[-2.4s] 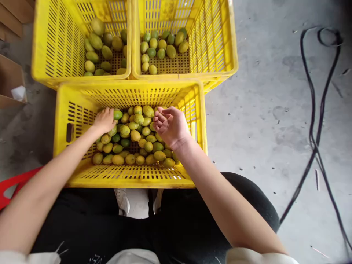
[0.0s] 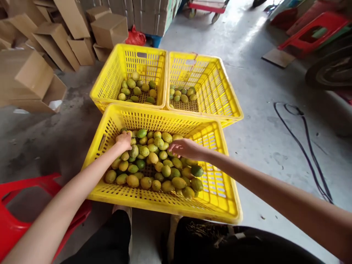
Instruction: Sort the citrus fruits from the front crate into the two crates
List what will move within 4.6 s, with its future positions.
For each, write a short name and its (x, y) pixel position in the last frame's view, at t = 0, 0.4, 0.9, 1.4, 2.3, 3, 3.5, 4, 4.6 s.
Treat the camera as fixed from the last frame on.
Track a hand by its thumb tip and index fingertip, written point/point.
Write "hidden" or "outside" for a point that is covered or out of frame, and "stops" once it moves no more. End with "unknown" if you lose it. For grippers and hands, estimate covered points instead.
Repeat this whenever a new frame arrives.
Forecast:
yellow lemon: hidden (139, 140) (137, 140) (140, 142) (136, 146) (136, 147) (138, 148) stops
dark green citrus fruit: hidden hidden (166, 156) (165, 147) (180, 145) (176, 147) stops
left hand: (129, 148)/(129, 136) (148, 141)/(143, 137) (143, 132)/(142, 133) (143, 132)/(140, 134) (139, 135)/(137, 136) (138, 136)/(141, 139) (144, 139)/(141, 139) (143, 139)/(142, 141) (141, 139)/(143, 142)
right hand: (172, 156)/(169, 154) (165, 158)/(164, 154) (165, 159)/(164, 151) (166, 146)/(162, 140) (177, 132)/(179, 141) (171, 138)/(173, 139) (170, 139)/(172, 144) (174, 137)/(175, 142) (172, 137)/(174, 142)

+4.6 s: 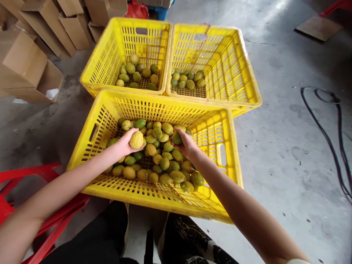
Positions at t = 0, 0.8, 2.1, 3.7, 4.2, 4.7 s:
right hand: (173, 128)/(175, 133) (169, 124)/(172, 132) (177, 117)/(175, 128) (173, 126)/(178, 129) (176, 130)/(176, 134) (174, 132)/(175, 132)

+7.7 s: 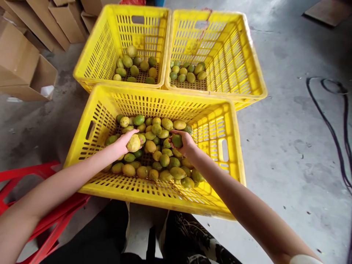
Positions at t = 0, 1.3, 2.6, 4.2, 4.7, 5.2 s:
yellow lemon: (133, 143) (135, 140) (136, 141) (139, 147) stops
dark green citrus fruit: (177, 141) (177, 136) (175, 139) (169, 142) (168, 140) (165, 141)
left hand: (139, 132)/(138, 133) (137, 131)/(139, 132) (137, 133)/(143, 133) (145, 139)/(148, 141) (139, 136)/(143, 137) (147, 138)/(144, 137)
right hand: (173, 133)/(173, 131) (175, 127)/(175, 129) (172, 130)/(173, 129) (164, 133)/(166, 132) (163, 130)/(165, 132) (159, 133)/(160, 133)

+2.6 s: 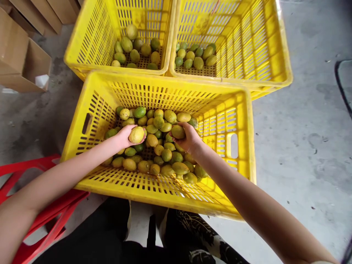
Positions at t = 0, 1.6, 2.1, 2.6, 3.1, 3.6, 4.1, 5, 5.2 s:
yellow lemon: (136, 135) (140, 141) (138, 137) (139, 139) (138, 137) (140, 139) (139, 137) (141, 136) (141, 141)
dark green citrus fruit: (178, 132) (172, 136) (171, 134) (167, 135) (167, 134) (166, 137) (165, 136) (169, 136) (171, 135)
left hand: (138, 126)/(144, 126) (146, 133)/(150, 135) (140, 129)/(143, 130) (149, 131)/(145, 130) (138, 130)/(144, 131) (149, 130)/(146, 129) (141, 127)/(147, 130) (149, 126)/(149, 129) (151, 134)/(149, 132)
right hand: (175, 123)/(177, 121) (166, 126)/(169, 125) (166, 123)/(168, 125) (161, 126)/(162, 126) (166, 126)/(160, 127) (160, 128)/(160, 130) (161, 130)/(160, 130) (160, 125)/(164, 128) (161, 126)/(166, 126)

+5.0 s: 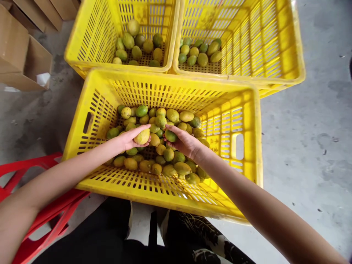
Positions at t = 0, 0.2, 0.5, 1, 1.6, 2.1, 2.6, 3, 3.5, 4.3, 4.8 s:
yellow lemon: (142, 136) (142, 141) (143, 135) (147, 45) (161, 55) (157, 54) (159, 51) hidden hidden hidden hidden
dark green citrus fruit: (171, 136) (173, 136) (173, 137) (193, 77) (185, 60) (183, 64) (186, 64) (187, 66) hidden hidden hidden
left hand: (151, 126)/(150, 129) (153, 134)/(150, 132) (144, 125)/(145, 128) (151, 59)/(152, 30) (171, 44)/(167, 53) (165, 62)/(159, 46) (170, 55)/(165, 42) (178, 74)/(163, 79) (169, 88)/(167, 80) (170, 92)/(180, 53) (156, 119)/(166, 78)
right hand: (162, 125)/(166, 127) (163, 126)/(168, 125) (167, 125)/(167, 129) (177, 80)/(191, 67) (179, 53)/(178, 49) (179, 66)/(180, 60) (177, 61)/(181, 51) (177, 69)/(181, 61) (169, 69)/(174, 72) (168, 85)/(169, 69) (174, 112)/(169, 89)

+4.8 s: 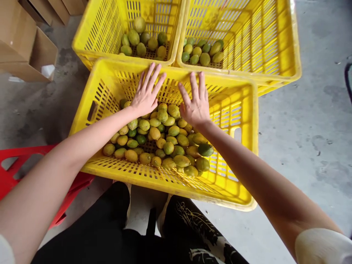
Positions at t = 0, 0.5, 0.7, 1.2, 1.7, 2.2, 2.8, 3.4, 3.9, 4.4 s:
light green citrus fruit: hidden hidden hidden hidden hidden hidden (166, 129) (165, 128) (165, 120) (177, 120)
left hand: (158, 111)/(170, 70) (149, 139)/(157, 132) (147, 147)/(154, 144) (139, 138)/(144, 142) (127, 112)/(134, 109) (125, 145)/(128, 137) (123, 132)/(120, 131) (115, 141)/(121, 136) (142, 126)/(144, 105) unknown
right hand: (176, 105)/(173, 82) (165, 130)/(163, 112) (166, 130)/(161, 114) (167, 127)/(164, 119) (159, 127)/(155, 114) (155, 137)/(152, 126) (163, 135)/(165, 127) (163, 134)/(162, 124) (160, 120)/(161, 114) (161, 120)/(173, 112)

